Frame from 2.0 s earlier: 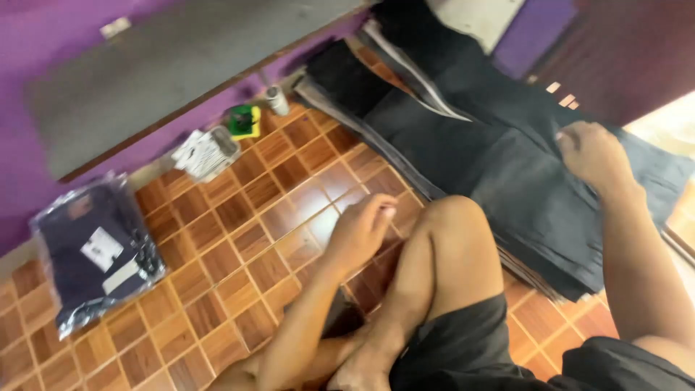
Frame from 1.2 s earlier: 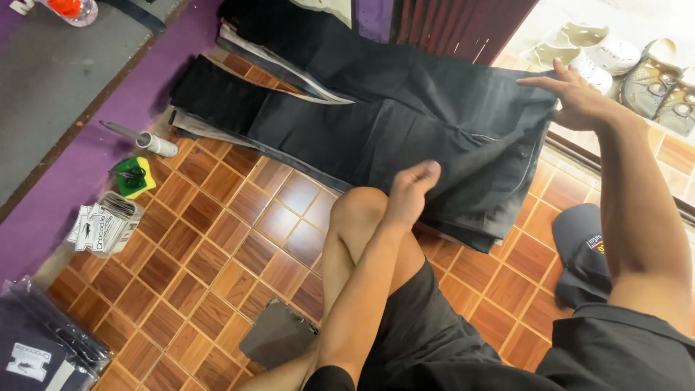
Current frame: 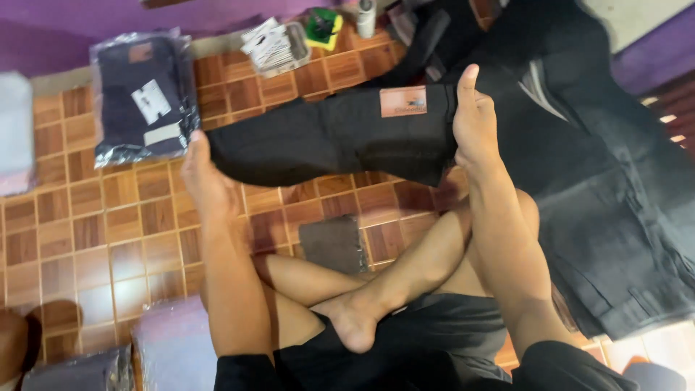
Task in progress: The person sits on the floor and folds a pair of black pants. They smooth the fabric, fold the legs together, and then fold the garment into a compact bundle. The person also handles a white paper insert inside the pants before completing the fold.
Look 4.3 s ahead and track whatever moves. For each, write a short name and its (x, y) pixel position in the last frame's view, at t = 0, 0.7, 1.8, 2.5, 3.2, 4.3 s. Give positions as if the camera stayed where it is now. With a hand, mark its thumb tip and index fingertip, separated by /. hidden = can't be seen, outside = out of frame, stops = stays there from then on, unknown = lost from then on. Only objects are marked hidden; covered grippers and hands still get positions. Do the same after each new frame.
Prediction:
black pants: (380, 130) (384, 132) (400, 141) (398, 150) (350, 137) (398, 137)
small black-handled scissors: (321, 25) (321, 25) (321, 25) (321, 25) (324, 20) (362, 150)
left hand: (197, 139)/(221, 141) (248, 128)/(240, 116) (343, 136)/(339, 136) (313, 135)/(313, 131) (302, 120)/(299, 118) (330, 132)/(334, 133)
right hand: (473, 74)/(448, 111) (415, 94)/(414, 103) (398, 98)/(392, 104) (361, 115)/(357, 121) (330, 30)/(338, 25) (371, 169)/(382, 161)

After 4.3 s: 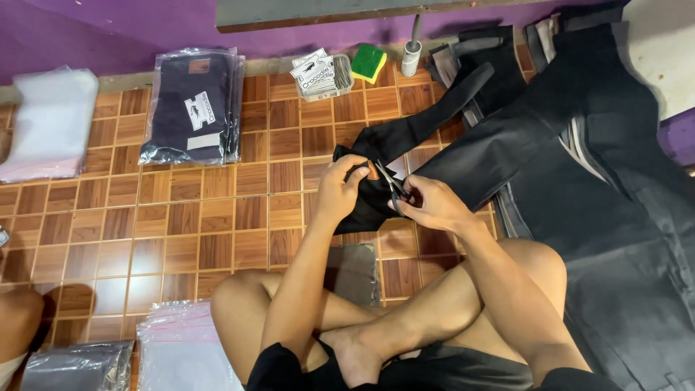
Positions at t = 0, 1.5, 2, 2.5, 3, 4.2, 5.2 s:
black pants: (429, 179) (432, 177) (415, 194) (368, 174) (389, 165) (434, 165) (428, 177)
small black-handled scissors: (393, 187) (392, 184) (408, 130) (371, 53) stops
left hand: (365, 166)/(369, 168) (373, 171)/(379, 173) (344, 179)/(345, 175) (349, 169)/(346, 169) (330, 160)/(337, 160) (312, 189)/(316, 190) (416, 183)/(391, 111)
right hand: (398, 206)/(410, 200) (399, 201)/(408, 197) (408, 141)/(411, 133) (378, 59)/(382, 59) (384, 82)/(358, 116) (531, 112)/(525, 117) (408, 163)/(406, 141)

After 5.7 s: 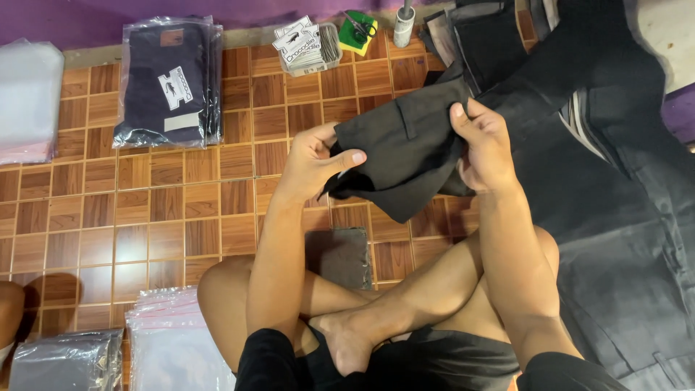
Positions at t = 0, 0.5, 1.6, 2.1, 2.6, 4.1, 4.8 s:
black pants: (418, 147) (421, 144) (423, 150) (438, 159) (405, 173) (405, 181) (395, 191)
left hand: (361, 159)/(359, 132) (365, 132)/(373, 126) (392, 145)/(387, 112) (420, 158)/(381, 105) (368, 148)/(378, 153) (267, 165)/(266, 154) (317, 181)/(316, 185)
right hand: (456, 106)/(442, 100) (466, 104)/(456, 91) (466, 107)/(454, 96) (395, 163)/(396, 120) (403, 173)/(423, 167) (401, 140)/(402, 148) (398, 180)/(408, 185)

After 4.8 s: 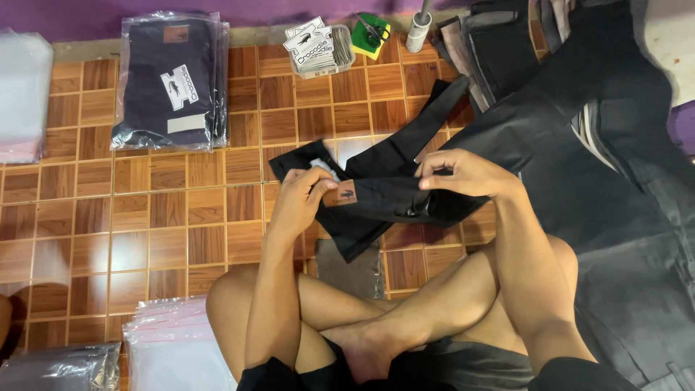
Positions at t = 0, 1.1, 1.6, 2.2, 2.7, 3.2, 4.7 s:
black pants: (418, 195) (418, 189) (400, 199) (407, 192) (404, 206) (423, 193) (413, 204)
left hand: (337, 183)/(336, 187) (358, 194)/(353, 189) (370, 189)/(360, 153) (366, 182)/(372, 183) (362, 180)/(368, 180) (358, 183)/(347, 152) (327, 170)/(325, 146)
right hand: (421, 184)/(430, 189) (423, 155)/(420, 158) (398, 171)/(387, 158) (379, 189)/(380, 175) (377, 189)/(377, 183) (415, 259)/(445, 248) (402, 157)/(400, 167)

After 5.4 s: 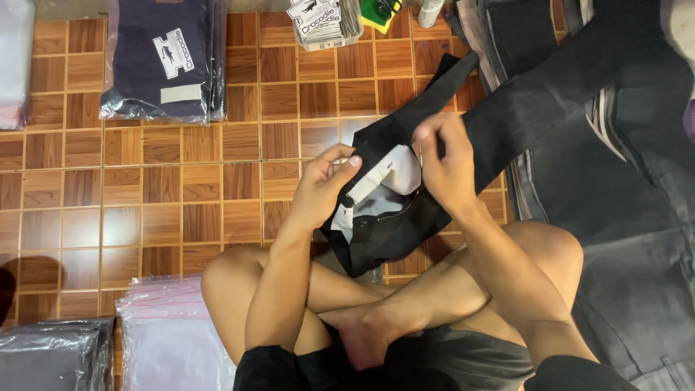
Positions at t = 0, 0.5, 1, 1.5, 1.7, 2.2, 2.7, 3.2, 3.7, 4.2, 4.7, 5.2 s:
black pants: (421, 201) (423, 197) (417, 207) (423, 198) (433, 196) (432, 173) (399, 154) (413, 169) (423, 192) (421, 197) (421, 195) (435, 170)
small black-handled scissors: (384, 7) (384, 7) (384, 7) (384, 7) (384, 7) (384, 7) outside (394, 103) (378, 172) (373, 175) (374, 168) (412, 56)
left hand: (355, 161)/(364, 160) (364, 168)/(372, 168) (364, 163)/(369, 169) (367, 167)/(359, 174) (381, 181)/(389, 174) (343, 155)/(350, 119) (328, 152)/(338, 104) (338, 158)/(339, 109) (344, 173)/(352, 121) (346, 175)/(353, 123) (344, 173)/(346, 118) (322, 167)/(338, 118)
right hand: (419, 127)/(412, 136) (416, 145)/(408, 151) (403, 176)/(400, 152) (417, 154)/(410, 154) (422, 135)/(414, 142) (423, 9)/(423, 14) (388, 5)/outside (423, 129)/(422, 133) (399, 191)/(409, 186) (389, 193)/(402, 186) (394, 183)/(406, 182) (408, 72)/(415, 64)

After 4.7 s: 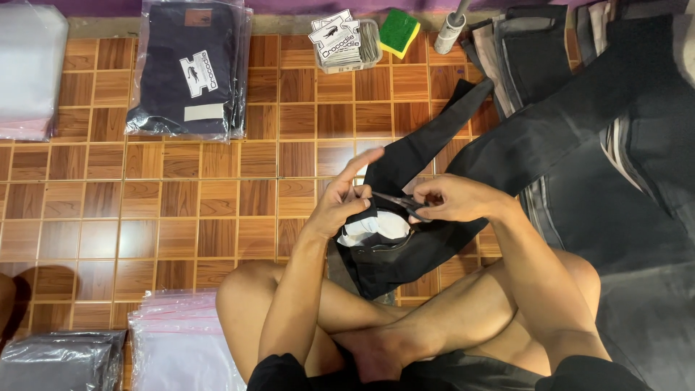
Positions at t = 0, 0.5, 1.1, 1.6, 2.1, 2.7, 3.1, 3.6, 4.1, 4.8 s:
black pants: (445, 228) (459, 203) (441, 193) (461, 216) (463, 219) (452, 216) (446, 217) (455, 201) (455, 191) (453, 198)
small black-handled scissors: (404, 203) (434, 91) (406, 13) (413, 34) stops
left hand: (370, 203)/(373, 151) (346, 195)/(364, 150) (371, 183)/(364, 177) (382, 176)/(376, 193) (390, 195)/(378, 205) (386, 189)/(376, 202) (392, 198)/(387, 205) (385, 214)/(384, 190) (345, 196)/(340, 201) (378, 194)/(356, 191)
right hand: (418, 214)/(429, 214) (428, 103)/(435, 96) (407, 30)/(406, 30) (407, 194)/(412, 172) (394, 199)/(407, 193) (397, 196)/(408, 188) (403, 184)/(402, 175) (493, 127)/(474, 137) (521, 116)/(498, 132) (416, 185)/(424, 171)

